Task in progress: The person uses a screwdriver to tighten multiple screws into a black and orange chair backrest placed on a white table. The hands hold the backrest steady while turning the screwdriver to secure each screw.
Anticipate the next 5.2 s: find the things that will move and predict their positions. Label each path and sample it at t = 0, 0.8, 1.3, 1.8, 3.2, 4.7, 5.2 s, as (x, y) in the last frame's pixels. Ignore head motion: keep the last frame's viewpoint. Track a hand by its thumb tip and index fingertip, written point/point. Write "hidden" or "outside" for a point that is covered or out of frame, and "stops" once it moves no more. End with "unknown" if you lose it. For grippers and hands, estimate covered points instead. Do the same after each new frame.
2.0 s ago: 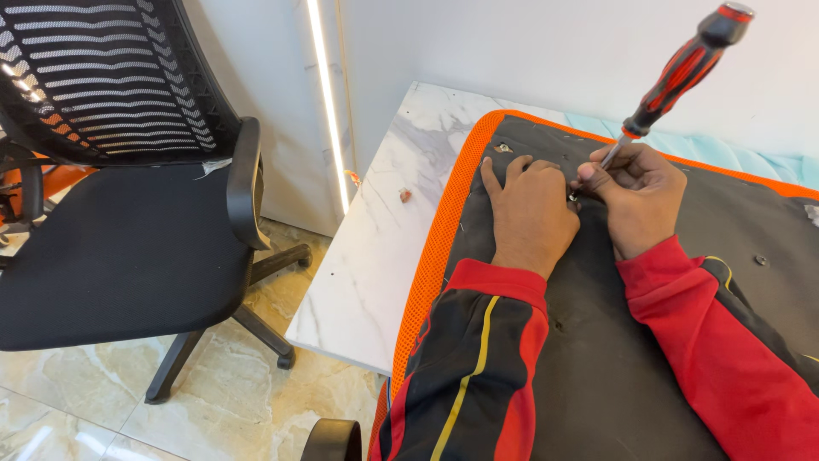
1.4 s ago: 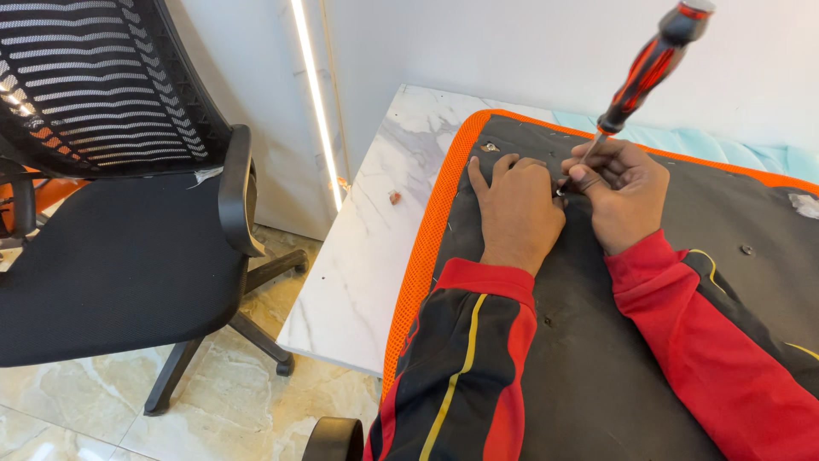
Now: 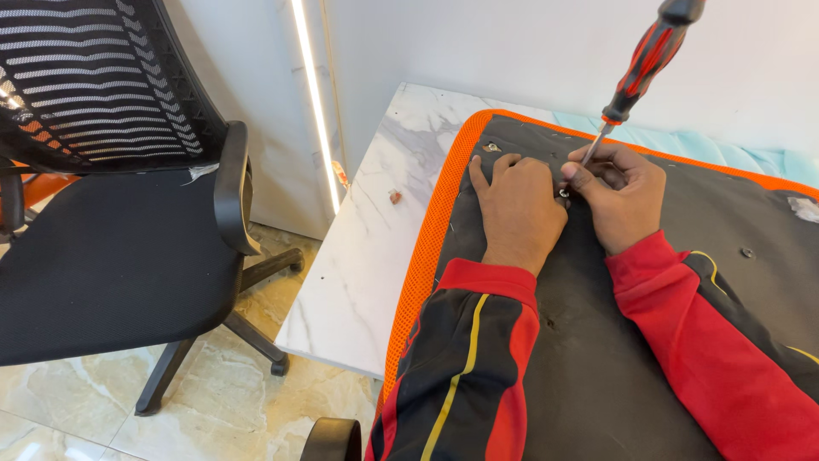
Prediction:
red and black screwdriver: (624, 97) (632, 108) (633, 103) (624, 95) (570, 96) (645, 97) (610, 95)
left hand: (552, 193)/(545, 192) (554, 198)/(545, 191) (554, 200)/(546, 196) (556, 198)/(544, 191) (557, 196)/(547, 185) (542, 184)/(556, 166) (569, 193)/(561, 176)
right hand: (571, 169)/(576, 157) (580, 171)/(582, 151) (586, 165)/(589, 144) (591, 161)/(583, 140) (572, 160)/(567, 139) (593, 155)/(587, 129) (582, 156)/(583, 142)

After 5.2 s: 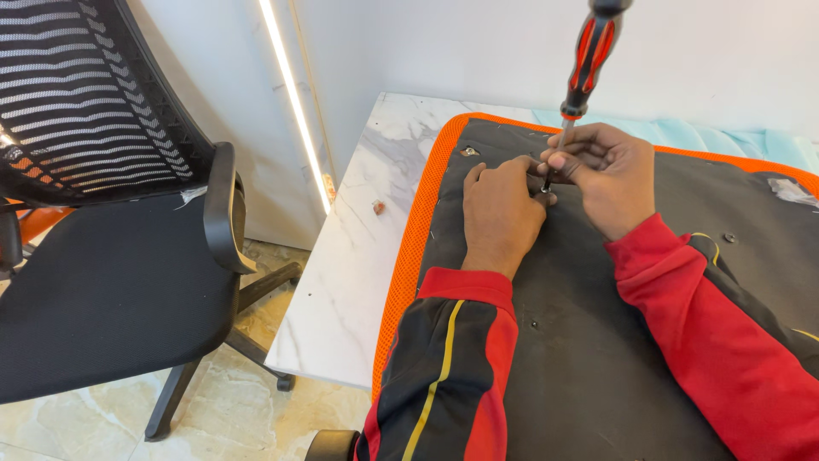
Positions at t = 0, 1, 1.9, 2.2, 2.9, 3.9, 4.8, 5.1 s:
red and black screwdriver: (578, 93) (608, 88) (673, 114) (628, 118) (611, 137) (602, 174) (595, 217) (607, 150)
black and orange chair backrest: (614, 301) (614, 301) (614, 301) (614, 301) (614, 301) (640, 278) (643, 271) (666, 230)
small silver screw: (545, 191) (546, 189) (523, 160) (527, 165) (536, 158) (557, 174) (529, 234) (541, 208)
left hand: (548, 192)/(540, 176) (543, 203)/(540, 152) (522, 172)/(529, 150) (526, 174)/(536, 152) (536, 166)/(544, 149) (552, 182)/(565, 163) (518, 244)/(534, 219) (536, 216)/(547, 193)
right hand: (558, 156)/(557, 142) (573, 152)/(561, 137) (614, 165)/(608, 157) (579, 175)/(575, 165) (568, 204)/(565, 197) (566, 247)/(563, 238) (589, 270)/(562, 258) (588, 204)/(572, 195)

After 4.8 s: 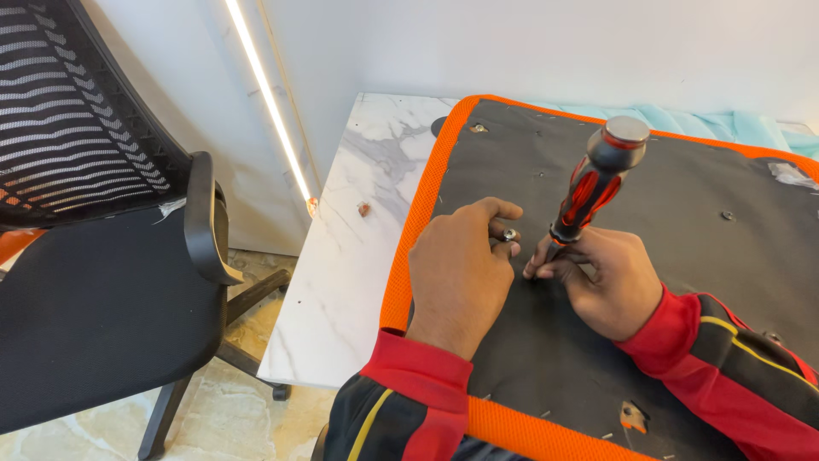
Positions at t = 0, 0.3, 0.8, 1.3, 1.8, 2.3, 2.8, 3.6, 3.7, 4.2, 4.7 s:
red and black screwdriver: (575, 213) (584, 142) (591, 117) (664, 92) (650, 112) (629, 104) (595, 106) (593, 104) (603, 99) stops
black and orange chair backrest: (627, 262) (648, 218) stops
small silver screw: (509, 234) (520, 206) (531, 181) (552, 192) stops
left hand: (499, 245)/(513, 219) (515, 215)/(526, 190) (527, 191)/(536, 164) (545, 209)/(529, 102) (549, 207)/(550, 136) (551, 204)/(557, 172) (556, 201)/(564, 162) (533, 205)/(550, 126) (535, 205)/(554, 129) (553, 207)/(514, 99) (547, 211)/(530, 106)
right hand: (573, 266)/(544, 257) (568, 197)/(552, 190) (556, 183)/(555, 175) (600, 151)/(600, 143) (597, 153)/(594, 151) (575, 162)/(573, 151) (555, 170)/(567, 163) (554, 167)/(567, 159) (555, 165)/(570, 149) (555, 166)/(571, 155) (562, 161)/(571, 143)

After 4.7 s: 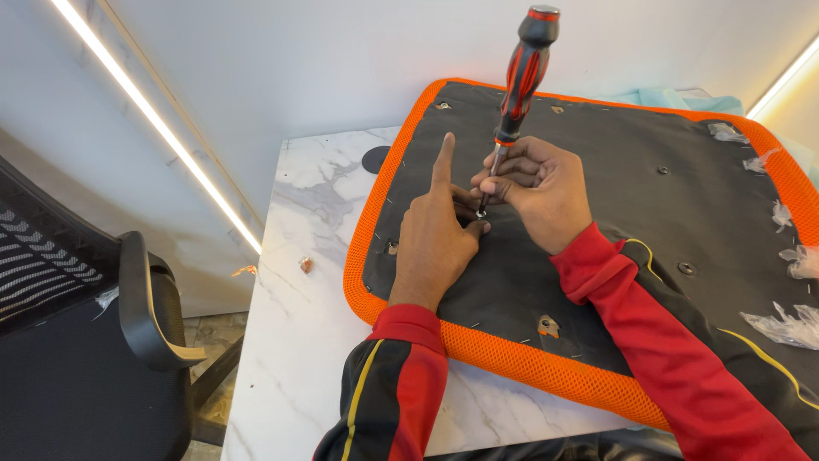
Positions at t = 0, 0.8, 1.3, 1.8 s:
red and black screwdriver: (511, 120) (516, 123) (506, 120) (491, 121)
left hand: (484, 229)/(445, 133) (485, 230)/(462, 146) (487, 227)/(471, 161) (487, 228)/(472, 159)

